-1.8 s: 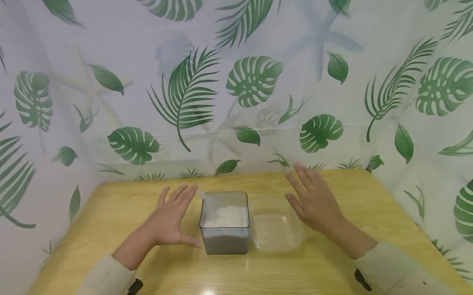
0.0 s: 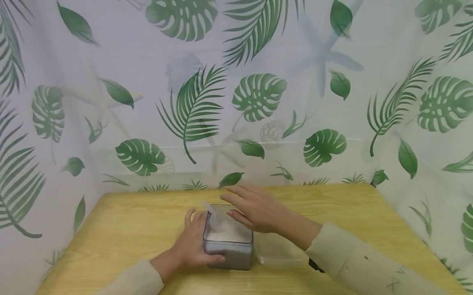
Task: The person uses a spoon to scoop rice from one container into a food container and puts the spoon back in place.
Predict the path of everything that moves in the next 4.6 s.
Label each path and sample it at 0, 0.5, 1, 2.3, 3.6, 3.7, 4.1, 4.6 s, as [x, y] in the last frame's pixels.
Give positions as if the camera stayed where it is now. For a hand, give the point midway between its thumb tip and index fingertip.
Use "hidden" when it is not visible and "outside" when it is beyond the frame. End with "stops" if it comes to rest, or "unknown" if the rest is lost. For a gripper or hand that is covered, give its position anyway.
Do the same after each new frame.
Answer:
translucent plastic scoop spoon: [212, 216] [215, 222] [226, 218] [235, 218] [242, 221] [243, 222] [243, 224] [239, 223]
right hand: [232, 201] [214, 203] [235, 201] [249, 206] [258, 207] [258, 209] [262, 210] [265, 209]

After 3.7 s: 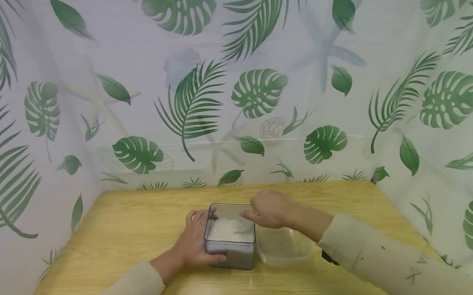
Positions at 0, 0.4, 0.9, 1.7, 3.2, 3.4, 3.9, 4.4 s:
translucent plastic scoop spoon: [243, 220] [243, 222] [239, 221] [243, 216] [272, 206] [278, 208] [290, 214] [289, 219]
right hand: [258, 208] [262, 208] [265, 207] [277, 206] [304, 203] [310, 205] [321, 212] [317, 214]

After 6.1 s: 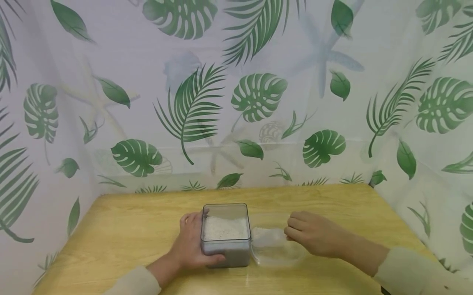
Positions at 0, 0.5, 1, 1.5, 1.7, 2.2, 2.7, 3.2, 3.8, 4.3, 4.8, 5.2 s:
translucent plastic scoop spoon: [269, 237] [269, 198] [234, 211] [234, 217] [232, 219] [234, 219] [233, 221] [231, 224] [230, 227] [229, 225] [231, 218] [238, 215]
right hand: [291, 230] [290, 192] [264, 200] [258, 203] [256, 205] [258, 207] [261, 212] [258, 215] [260, 219] [263, 219] [267, 215] [274, 212]

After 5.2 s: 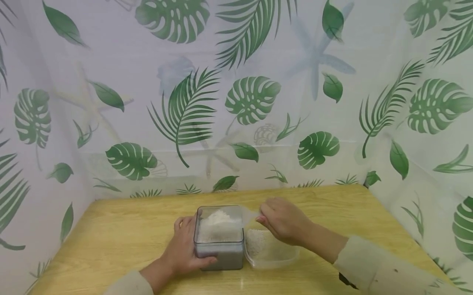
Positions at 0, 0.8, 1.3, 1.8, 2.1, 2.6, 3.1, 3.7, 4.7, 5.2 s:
translucent plastic scoop spoon: [232, 218] [263, 215] [293, 216] [297, 220] [298, 222] [298, 225] [298, 223] [279, 206] [221, 218] [216, 223]
right hand: [268, 214] [296, 215] [322, 216] [326, 218] [325, 219] [324, 221] [321, 219] [304, 207] [244, 208] [236, 208]

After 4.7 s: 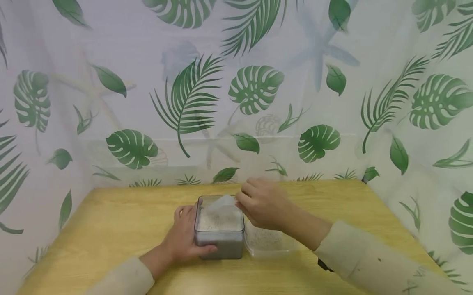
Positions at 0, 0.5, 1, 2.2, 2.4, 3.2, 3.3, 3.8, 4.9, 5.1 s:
translucent plastic scoop spoon: [222, 206] [218, 211] stops
right hand: [246, 197] [238, 197] [238, 204] [240, 205] [242, 204] [240, 208] [240, 208] [241, 208] [247, 207] [248, 208]

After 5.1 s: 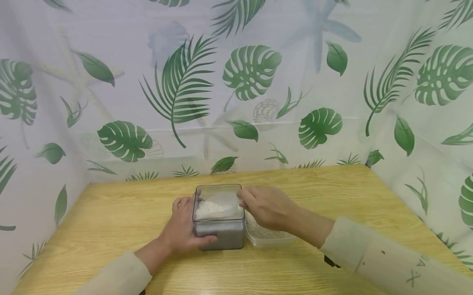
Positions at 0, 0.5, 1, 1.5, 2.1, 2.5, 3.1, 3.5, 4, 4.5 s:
translucent plastic scoop spoon: [221, 204] [224, 201] [235, 195] [264, 196] [276, 206] [275, 216] [273, 219] [273, 224] [277, 222] [278, 221]
right hand: [249, 198] [254, 193] [266, 188] [292, 190] [302, 199] [299, 206] [297, 208] [294, 210] [298, 205] [299, 202]

